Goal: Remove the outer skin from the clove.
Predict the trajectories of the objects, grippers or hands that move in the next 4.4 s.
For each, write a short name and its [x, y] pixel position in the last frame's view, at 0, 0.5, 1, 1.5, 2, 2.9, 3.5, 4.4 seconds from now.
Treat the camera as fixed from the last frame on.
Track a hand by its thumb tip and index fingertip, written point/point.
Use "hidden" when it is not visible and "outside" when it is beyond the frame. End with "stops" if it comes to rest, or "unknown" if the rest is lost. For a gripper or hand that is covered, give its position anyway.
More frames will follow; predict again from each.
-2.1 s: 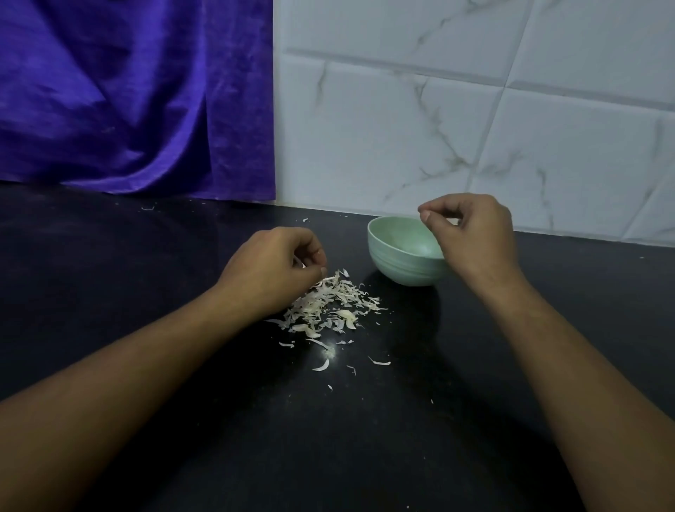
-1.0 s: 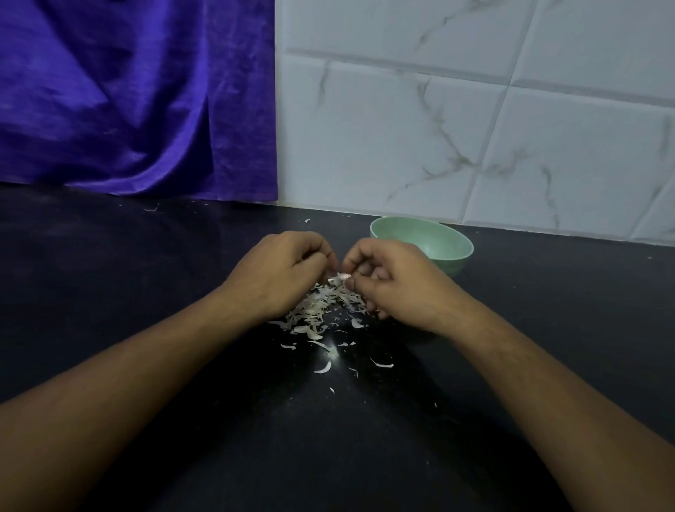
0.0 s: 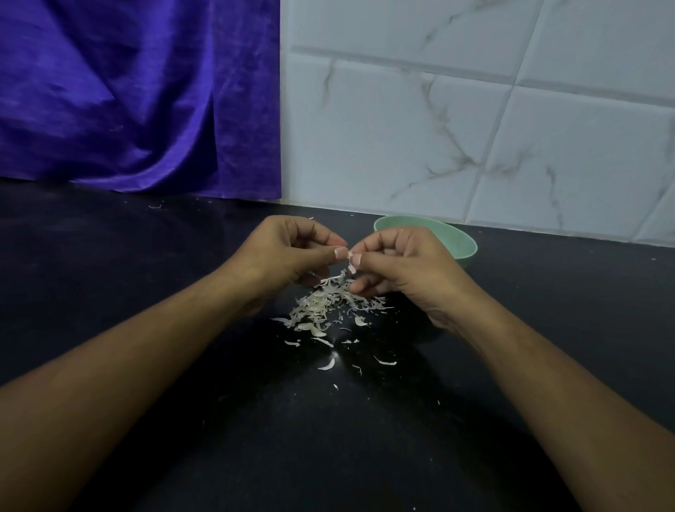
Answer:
garlic clove: [349, 254] [345, 247] [345, 250] [355, 251] [357, 241] [351, 240] [335, 211] [351, 243]
left hand: [344, 256]/[341, 251] [342, 257]/[343, 245] [348, 260]/[344, 248] [352, 254]/[348, 246] [350, 247]/[346, 239] [346, 247]/[345, 243] [335, 221]/[337, 209] [347, 240]/[338, 241]
right hand: [352, 261]/[351, 263] [373, 261]/[358, 259] [356, 257]/[355, 263] [363, 256]/[357, 261] [361, 252]/[356, 253] [357, 249]/[353, 249] [351, 264]/[350, 271] [357, 249]/[350, 250]

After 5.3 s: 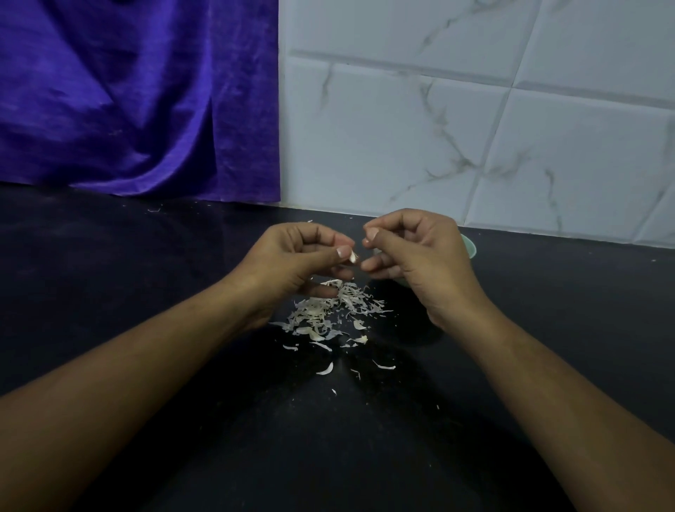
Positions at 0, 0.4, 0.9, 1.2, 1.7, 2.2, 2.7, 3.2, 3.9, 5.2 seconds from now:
garlic clove: [352, 257] [342, 238] [348, 240] [347, 234] stops
left hand: [349, 253]/[351, 249] [340, 236]/[342, 230] [345, 240]/[342, 238] [341, 234]/[345, 235] [348, 235]/[349, 242] [345, 237]/[347, 235] [349, 248]/[348, 239] stops
right hand: [372, 233]/[369, 233] [354, 252]/[368, 253] [354, 246]/[351, 243] [356, 242]/[353, 238] [359, 236]/[356, 234] stops

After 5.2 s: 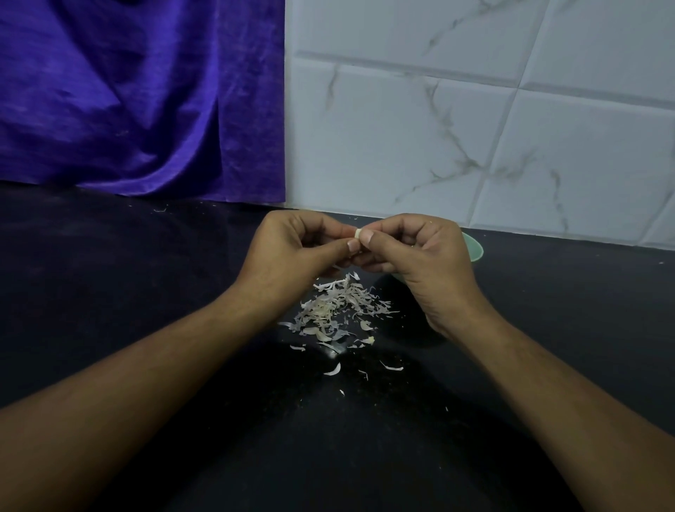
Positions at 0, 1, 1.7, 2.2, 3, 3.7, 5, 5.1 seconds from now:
garlic clove: [358, 233] [358, 232] [359, 237] [354, 223] [354, 236] [361, 249] [372, 223] [363, 227]
left hand: [354, 246]/[356, 239] [356, 244]/[357, 238] [356, 249]/[358, 241] [350, 236]/[352, 227] [351, 242]/[341, 242] [355, 255]/[349, 252] [345, 230]/[351, 234] [352, 229]/[351, 235]
right hand: [366, 235]/[363, 238] [366, 235]/[362, 237] [365, 240]/[364, 241] [373, 227]/[357, 235] [364, 236]/[363, 234] [363, 262]/[353, 248] [377, 229]/[369, 218] [369, 235]/[364, 226]

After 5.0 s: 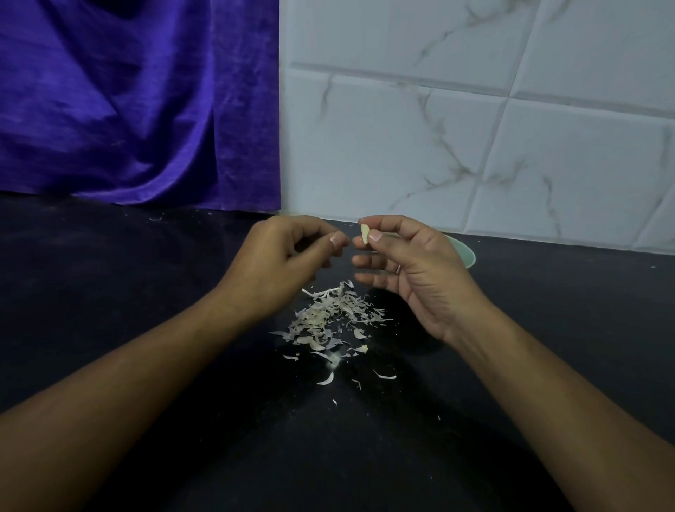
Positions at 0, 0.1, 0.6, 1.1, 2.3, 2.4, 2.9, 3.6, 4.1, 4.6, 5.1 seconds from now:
garlic clove: [365, 232] [356, 237] [351, 246] [348, 250] [345, 253] [343, 254] [351, 239] [351, 238] [348, 245] [348, 249] [346, 251]
left hand: [338, 240]/[344, 244] [344, 238]/[343, 244] [341, 243]/[342, 249] [343, 246]/[342, 254] [341, 249]/[339, 258] [339, 249]/[338, 260] [346, 245]/[346, 234] [344, 248]/[341, 240] [344, 241]/[341, 248] [344, 246]/[345, 254] [342, 248]/[342, 253]
right hand: [369, 238]/[362, 227] [361, 244]/[357, 235] [352, 258]/[354, 249] [349, 260]/[350, 256] [351, 259]/[343, 257] [349, 261]/[342, 258] [356, 247]/[347, 246] [355, 247]/[348, 240] [350, 253]/[346, 244] [351, 257]/[347, 249] [351, 261]/[345, 253]

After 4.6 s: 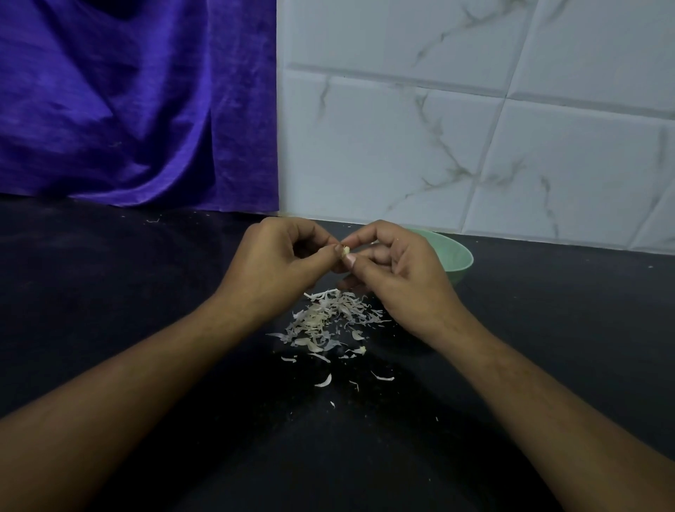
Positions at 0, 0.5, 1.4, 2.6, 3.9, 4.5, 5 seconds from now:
left hand: [342, 248]/[343, 255] [340, 249]/[339, 255] [342, 243]/[338, 256] [342, 242]/[337, 257] [344, 249]/[340, 261] [338, 261]/[334, 269] [331, 263]/[332, 276]

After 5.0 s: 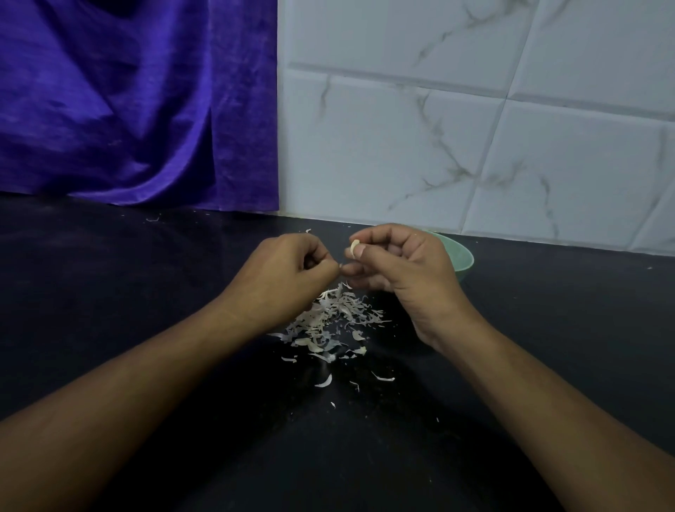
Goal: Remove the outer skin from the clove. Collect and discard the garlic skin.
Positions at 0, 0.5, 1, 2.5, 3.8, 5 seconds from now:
pile of garlic skins: [332, 321] [332, 321] [332, 321] [332, 321] [332, 321] [313, 336]
left hand: [331, 262]/[333, 276] [322, 263]/[328, 259] [345, 254]/[342, 259] [356, 251]/[352, 256] [323, 244]/[339, 248] [320, 293]/[328, 293]
right hand: [356, 251]/[353, 244] [365, 241]/[363, 237] [356, 252]/[355, 250] [354, 266]/[358, 247] [426, 239]/[430, 238] [335, 317]/[333, 315]

